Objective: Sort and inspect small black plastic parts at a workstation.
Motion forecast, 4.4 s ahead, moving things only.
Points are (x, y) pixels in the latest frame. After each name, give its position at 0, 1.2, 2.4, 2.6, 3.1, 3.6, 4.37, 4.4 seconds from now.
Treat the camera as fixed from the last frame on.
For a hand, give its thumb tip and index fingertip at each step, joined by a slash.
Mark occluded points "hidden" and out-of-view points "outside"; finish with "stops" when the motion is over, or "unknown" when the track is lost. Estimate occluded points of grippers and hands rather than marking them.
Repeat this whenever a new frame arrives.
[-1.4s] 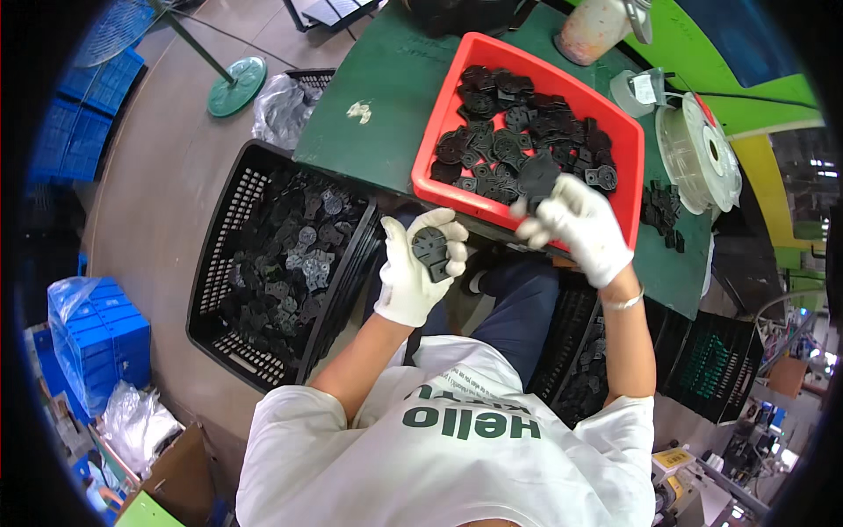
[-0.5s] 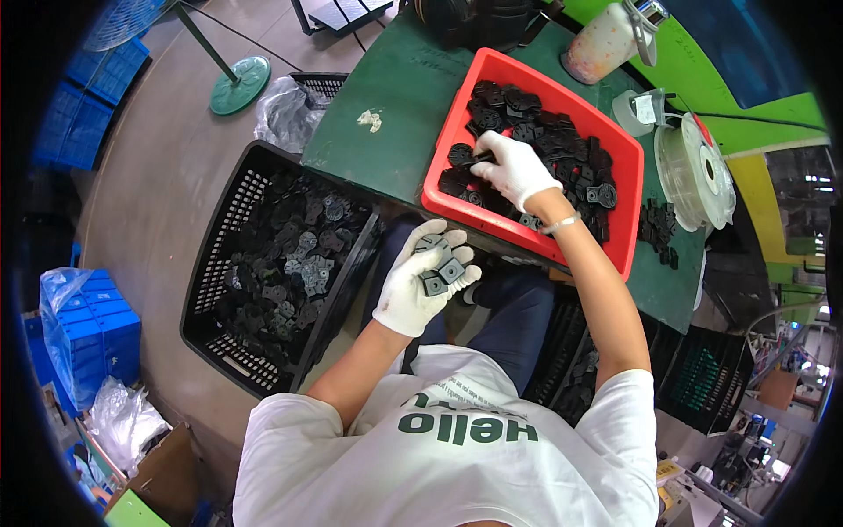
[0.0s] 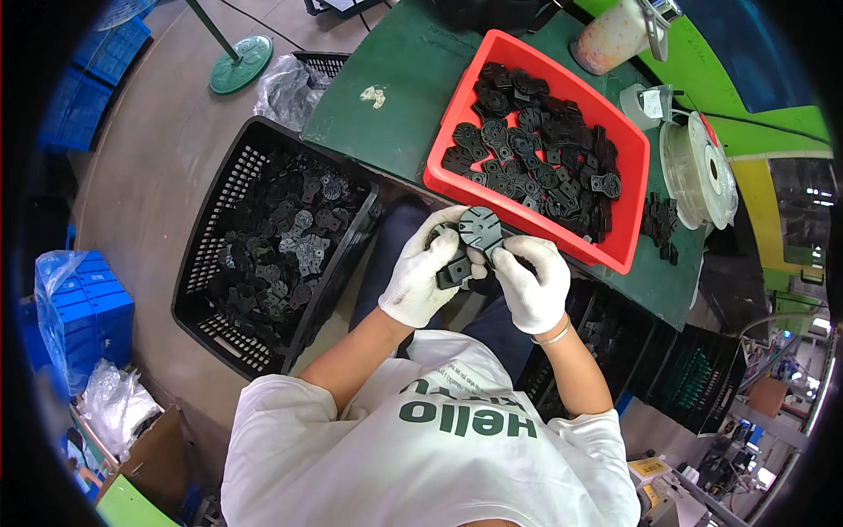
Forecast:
stack of black plastic parts: (450, 261) (450, 256) (448, 249) (447, 249) (347, 249) hidden hidden hidden
black plastic part: hidden (545, 158) (452, 234) (453, 232) hidden hidden hidden hidden
black plastic part: hidden hidden (520, 130) (520, 151) (586, 336) hidden hidden hidden
left hand: (446, 231)/(467, 213) (452, 241)/(460, 217) (451, 239)/(456, 218) (450, 235)/(454, 216) (340, 234)/(341, 222) (299, 255)/(288, 238) (424, 219)/(426, 193) (436, 222)/(437, 191)
right hand: (499, 265)/(495, 251) (561, 145)/(552, 133) (533, 144)/(527, 139) (539, 175)/(532, 161) (582, 345)/(582, 339) (638, 271)/(638, 263) (573, 181)/(563, 170) (569, 188)/(559, 176)

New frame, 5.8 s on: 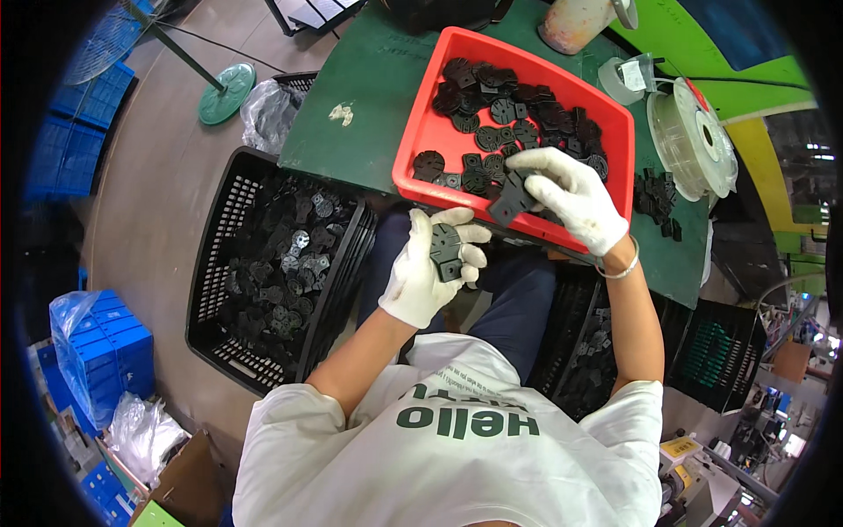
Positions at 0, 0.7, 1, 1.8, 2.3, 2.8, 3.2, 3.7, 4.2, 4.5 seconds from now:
black plastic part: (445, 250) (359, 256) (298, 245) hidden hidden hidden hidden hidden hidden hidden
black plastic part: (516, 195) (611, 328) hidden hidden hidden hidden hidden hidden hidden hidden
black plastic part with round head: (433, 169) (433, 169) (433, 169) hidden hidden hidden (475, 142) (449, 165) (412, 180) (408, 188)
left hand: (405, 206)/(462, 214) (340, 226)/(375, 228) (307, 250)/(294, 239) (425, 185)/(440, 156) (425, 183)/(442, 164) (428, 151)/(445, 141) (476, 148)/(483, 117) (453, 138)/(449, 116) (357, 141)/(429, 129) (365, 150)/(423, 141)
right hand: (534, 180)/(514, 163) (611, 339)/(613, 337) (571, 206)/(572, 192) (654, 200)/(667, 197) (537, 182)/(532, 172) (643, 193)/(650, 183) (574, 166)/(565, 161) (487, 180)/(494, 163) (511, 174)/(520, 148) (511, 172)/(522, 148)

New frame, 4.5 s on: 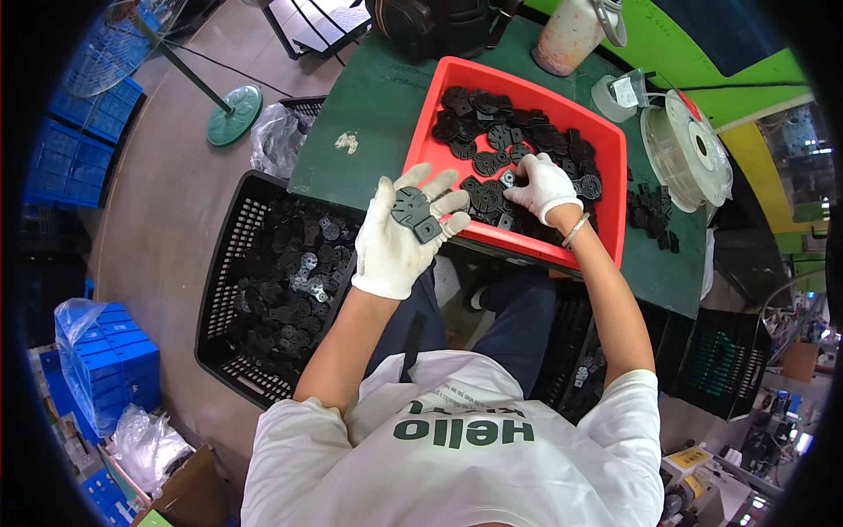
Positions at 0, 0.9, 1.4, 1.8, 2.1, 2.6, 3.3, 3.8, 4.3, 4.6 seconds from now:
black plastic part with round head: (415, 212) (444, 251) (363, 276) (351, 269) (386, 256) (407, 260) (436, 284) (435, 282) (421, 279) (424, 283)
black plastic part: (518, 179) (457, 236) (615, 346) hidden hidden hidden hidden hidden hidden hidden
black plastic part: hidden hidden hidden hidden hidden (511, 166) (440, 283) (438, 282) hidden hidden
black plastic part: hidden (443, 197) (443, 197) (443, 197) (443, 197) (443, 197) (443, 197) (469, 154) (445, 277) (449, 286)
left hand: (375, 176)/(428, 167) (420, 208)/(460, 194) (358, 245)/(376, 240) (320, 239)/(366, 238) (344, 224)/(402, 224) (369, 222)/(428, 229) (441, 278)/(449, 253) (438, 272)/(443, 251) (421, 261)/(435, 246) (422, 262)/(437, 249)
right hand: (513, 195)/(524, 171) (482, 264)/(471, 249) (611, 350)/(616, 346) (630, 295)/(634, 287) (498, 210)/(477, 177) (526, 174)/(517, 154) (462, 197)/(470, 173) (471, 157)/(474, 158) (477, 285)/(464, 266) (479, 295)/(468, 277)

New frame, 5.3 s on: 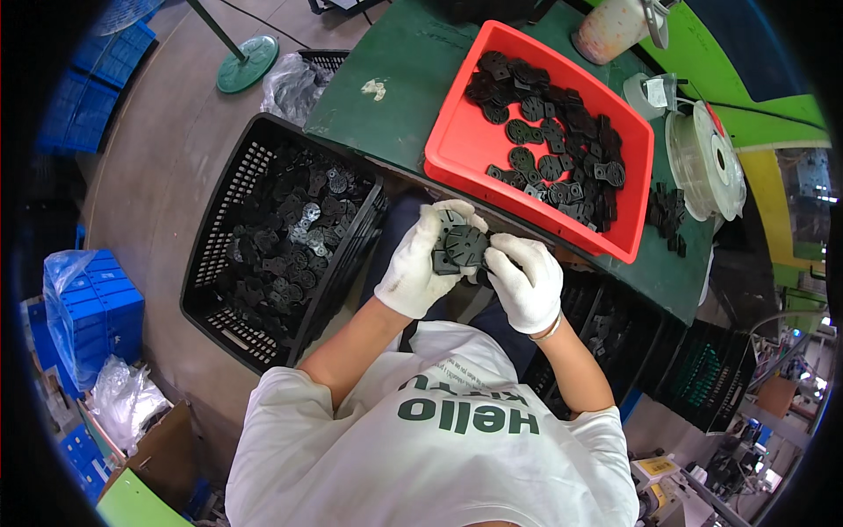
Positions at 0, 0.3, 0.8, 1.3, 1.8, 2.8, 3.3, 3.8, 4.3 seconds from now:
black plastic part with round head: (447, 242) (449, 242) (342, 232) hidden hidden hidden hidden hidden hidden
black plastic part: hidden hidden hidden (532, 124) (560, 145) (516, 138) (481, 236) (594, 348) hidden
left hand: (425, 206)/(465, 210) (402, 204)/(469, 206) (349, 221)/(347, 207) (302, 216)/(286, 208) (419, 169)/(417, 142) (474, 178)/(467, 158) (507, 240)/(519, 206) (523, 160)/(522, 124) (576, 238)/(581, 215)
right hand: (495, 273)/(490, 251) (493, 267)/(497, 243) (523, 129)/(526, 105) (541, 135)/(527, 107) (569, 166)/(553, 142) (516, 168)/(530, 151) (484, 264)/(480, 239) (589, 350)/(595, 353) (595, 287)/(599, 256)

